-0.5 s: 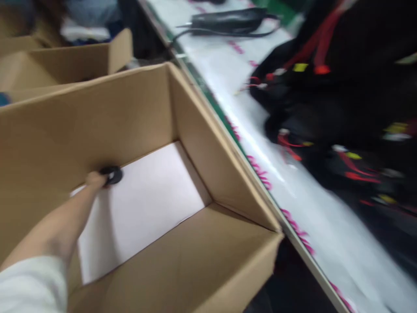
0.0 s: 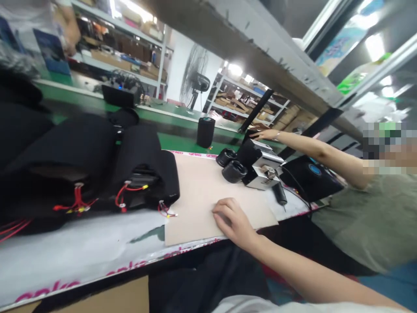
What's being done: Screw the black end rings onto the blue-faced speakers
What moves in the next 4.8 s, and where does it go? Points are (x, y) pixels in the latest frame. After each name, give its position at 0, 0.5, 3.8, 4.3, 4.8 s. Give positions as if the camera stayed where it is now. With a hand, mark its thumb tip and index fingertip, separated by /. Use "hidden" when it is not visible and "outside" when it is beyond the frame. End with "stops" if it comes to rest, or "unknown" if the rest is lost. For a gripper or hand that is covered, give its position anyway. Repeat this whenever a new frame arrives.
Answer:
stack of black rings: hidden (207, 214) (227, 158) stops
blue-faced black speaker: (205, 132) (205, 132) (221, 200) (218, 203) (228, 198)
right hand: (216, 213)/(212, 212) (237, 232)/(237, 232) unknown

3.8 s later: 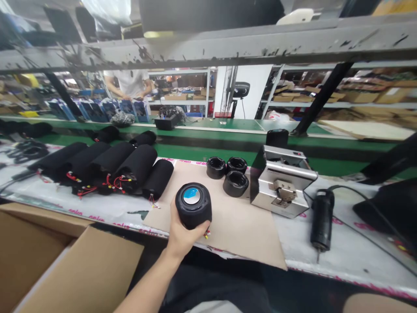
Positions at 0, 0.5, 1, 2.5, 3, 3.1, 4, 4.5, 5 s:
blue-faced black speaker: (194, 206) (191, 208) (201, 207) (216, 229) (216, 226) (215, 226) (218, 221) (221, 221) (222, 221)
black end ring: hidden hidden hidden hidden (237, 177) (239, 185) (241, 207) (223, 216) (222, 216)
left hand: (205, 219)/(183, 193) (203, 211)/(183, 194) (212, 223)/(191, 191) (224, 261)/(229, 200) (224, 254)/(224, 198) (224, 252)/(224, 197) (228, 253)/(224, 198) stops

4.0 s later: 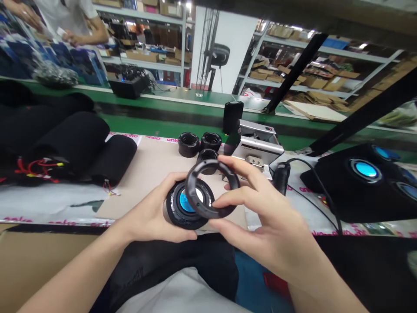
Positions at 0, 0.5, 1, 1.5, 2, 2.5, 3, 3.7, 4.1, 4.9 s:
black end ring: (212, 189) (191, 202) (189, 202) (190, 201) (195, 197) stops
left hand: (197, 237)/(195, 178) (198, 242)/(192, 174) (198, 240)/(193, 175) (197, 239)/(192, 175) (196, 240)/(193, 173) (195, 237)/(192, 171) (195, 237)/(195, 171) (194, 254)/(184, 161) (200, 220)/(194, 173) (194, 243)/(195, 174)
right hand: (214, 218)/(218, 208) (188, 234)/(203, 177) (186, 237)/(199, 180) (186, 241)/(199, 176) (206, 231)/(205, 159) (203, 232)/(197, 162) (202, 236)/(199, 161) (195, 230)/(186, 173) (193, 228)/(197, 169) (184, 249)/(201, 170)

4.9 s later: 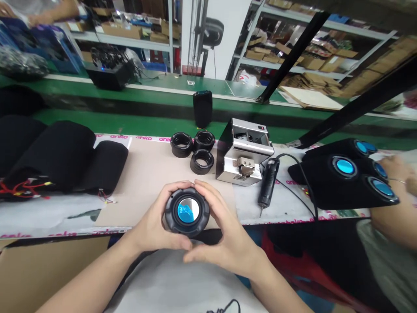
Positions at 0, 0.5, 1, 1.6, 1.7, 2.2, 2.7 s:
left hand: (189, 255)/(188, 186) (193, 253)/(181, 179) (194, 246)/(180, 180) (175, 271)/(179, 175) (176, 268)/(176, 173) (189, 251)/(177, 173) (195, 226)/(184, 185)
right hand: (181, 259)/(193, 185) (175, 249)/(191, 189) (176, 245)/(189, 188) (175, 238)/(184, 185) (174, 238)/(183, 187) (182, 239)/(183, 185) (272, 176)/(276, 175)

